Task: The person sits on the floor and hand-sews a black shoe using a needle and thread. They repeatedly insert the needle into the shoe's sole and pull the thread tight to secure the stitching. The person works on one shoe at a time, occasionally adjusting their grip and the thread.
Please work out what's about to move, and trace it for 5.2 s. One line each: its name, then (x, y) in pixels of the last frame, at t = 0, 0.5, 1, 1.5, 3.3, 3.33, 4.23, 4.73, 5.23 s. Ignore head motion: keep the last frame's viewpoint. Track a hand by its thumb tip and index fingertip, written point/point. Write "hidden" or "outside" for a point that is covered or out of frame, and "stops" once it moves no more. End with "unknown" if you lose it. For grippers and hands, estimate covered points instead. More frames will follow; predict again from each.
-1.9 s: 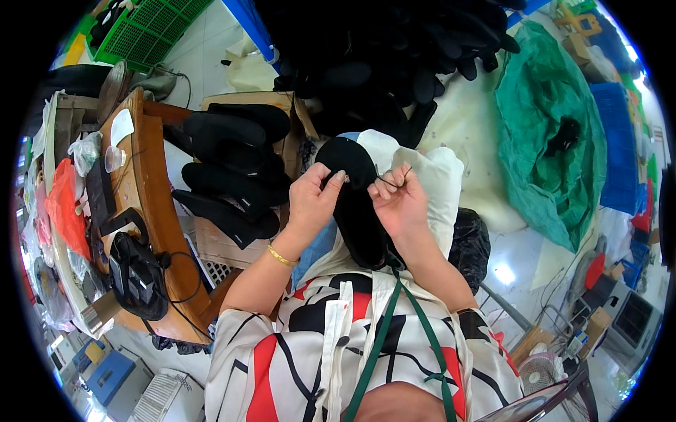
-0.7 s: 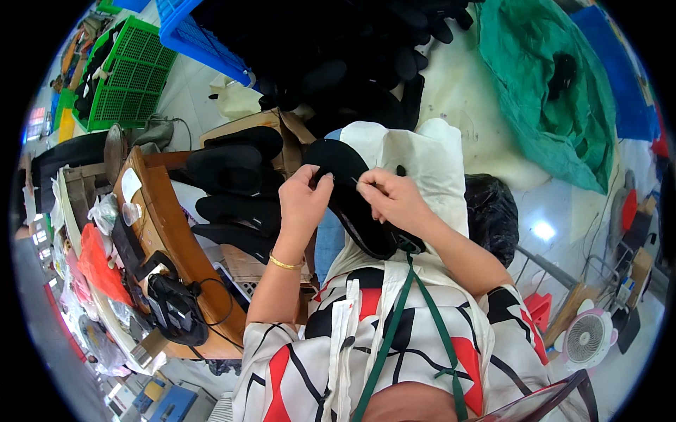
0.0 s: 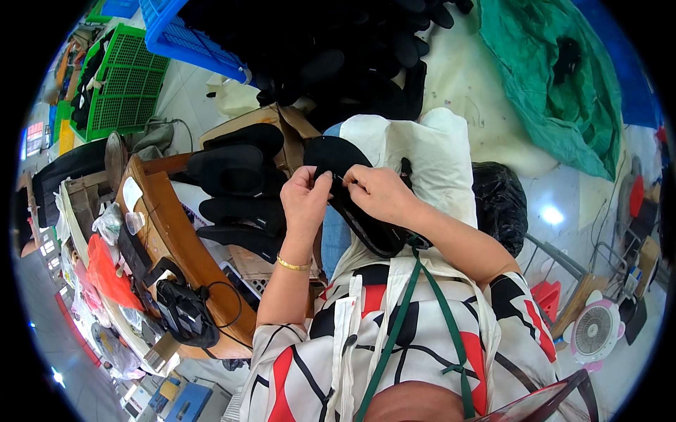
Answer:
black fabric shoe: (352, 198) (348, 199) (351, 199) (350, 200) (359, 197) (359, 197) (365, 202) (378, 233) (389, 231)
needle with black thread: (341, 178) (335, 178) (337, 177) (338, 175) (356, 122) (353, 126) (380, 183) (413, 213) (424, 237)
left hand: (328, 172)/(326, 178) (325, 172)/(324, 181) (326, 172)/(323, 181) (327, 170)/(327, 179) (338, 182)/(333, 165) (340, 182)/(333, 164) (368, 164)/(375, 146) (391, 200)/(398, 183) (408, 207)/(397, 210)
right hand: (352, 185)/(350, 180) (351, 188)/(352, 183) (360, 184)/(355, 178) (352, 181)/(351, 175) (356, 127)/(347, 136) (354, 125)/(344, 138) (386, 183)/(384, 199) (417, 211)/(418, 215) (429, 233)/(432, 231)

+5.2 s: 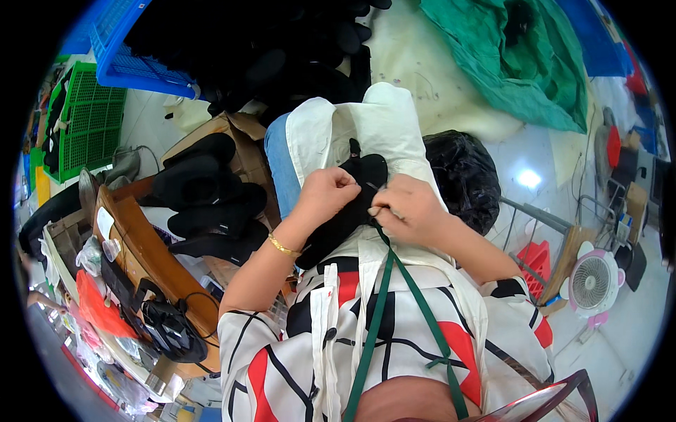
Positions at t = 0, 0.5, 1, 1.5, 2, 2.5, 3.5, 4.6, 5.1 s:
needle with black thread: (374, 211) (361, 175) (346, 177) (440, 164) (466, 144) (530, 190) (352, 169) (454, 128) (506, 99)
left hand: (358, 185)/(349, 191) (347, 184)/(342, 191) (344, 182)/(343, 185) (333, 182)/(332, 189) (346, 177)/(325, 187) (348, 177)/(331, 170) (344, 181)/(342, 184) (349, 177)/(346, 177) (351, 175)/(347, 174)
right hand: (378, 206)/(381, 203) (374, 175)/(373, 171) (351, 180)/(352, 178) (449, 145)/(444, 148) (471, 140)/(466, 140) (544, 204)/(543, 204) (361, 174)/(363, 173) (462, 119)/(458, 120) (535, 86)/(531, 79)

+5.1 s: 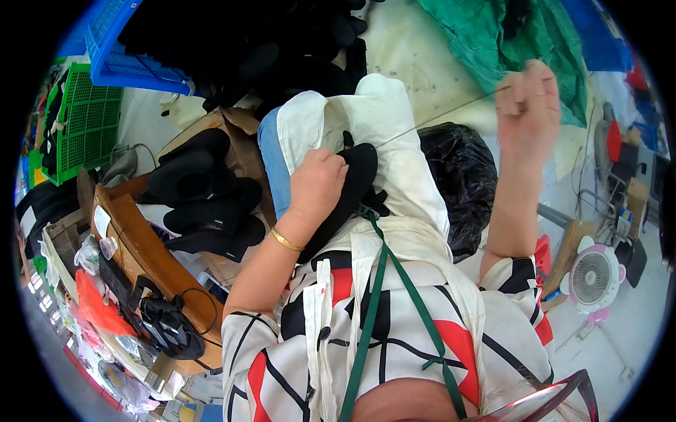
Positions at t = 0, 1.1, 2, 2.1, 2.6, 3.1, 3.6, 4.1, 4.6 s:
black fabric shoe: (344, 198) (340, 199) (336, 201) (335, 201) (331, 199) (345, 202) (336, 177) (317, 178) (303, 188)
needle with black thread: (503, 87) (372, 193) (361, 141) (361, 142) (365, 161) (387, 164) (493, 110) (368, 151) (327, 153)
small metal thread snips: (368, 212) (374, 212) (352, 163) (352, 163) (338, 204) (353, 205) (367, 206) stops
right hand: (532, 74)/(528, 66) (385, 213)/(380, 205) (356, 170)/(362, 163) (356, 169)/(361, 163) (351, 204)/(353, 188) (400, 188)/(399, 181) (503, 114)/(503, 106) (367, 161)/(372, 151) (334, 178)/(327, 158)

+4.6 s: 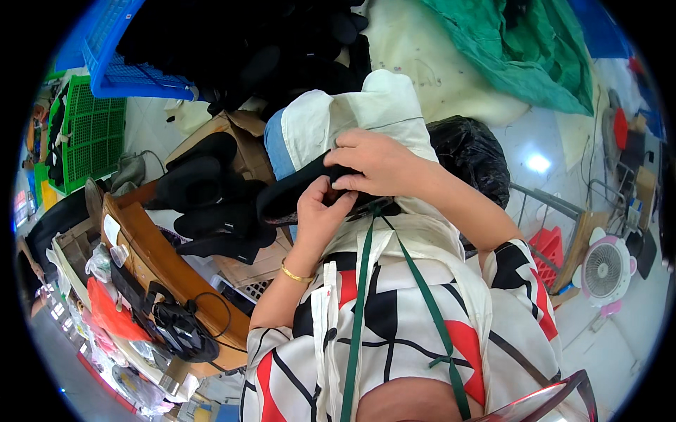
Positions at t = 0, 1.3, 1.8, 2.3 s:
needle with black thread: (334, 154) (485, 81) (403, 140) (374, 142)
small black fabric bow: (355, 137) (355, 137) (356, 141) (351, 165)
left hand: (352, 191)/(339, 198) (336, 172)/(337, 167) (354, 150)/(347, 149) (346, 164)/(345, 169)
right hand: (343, 179)/(335, 158) (513, 71)/(496, 69) (408, 140)/(401, 135) (379, 154)/(373, 141)

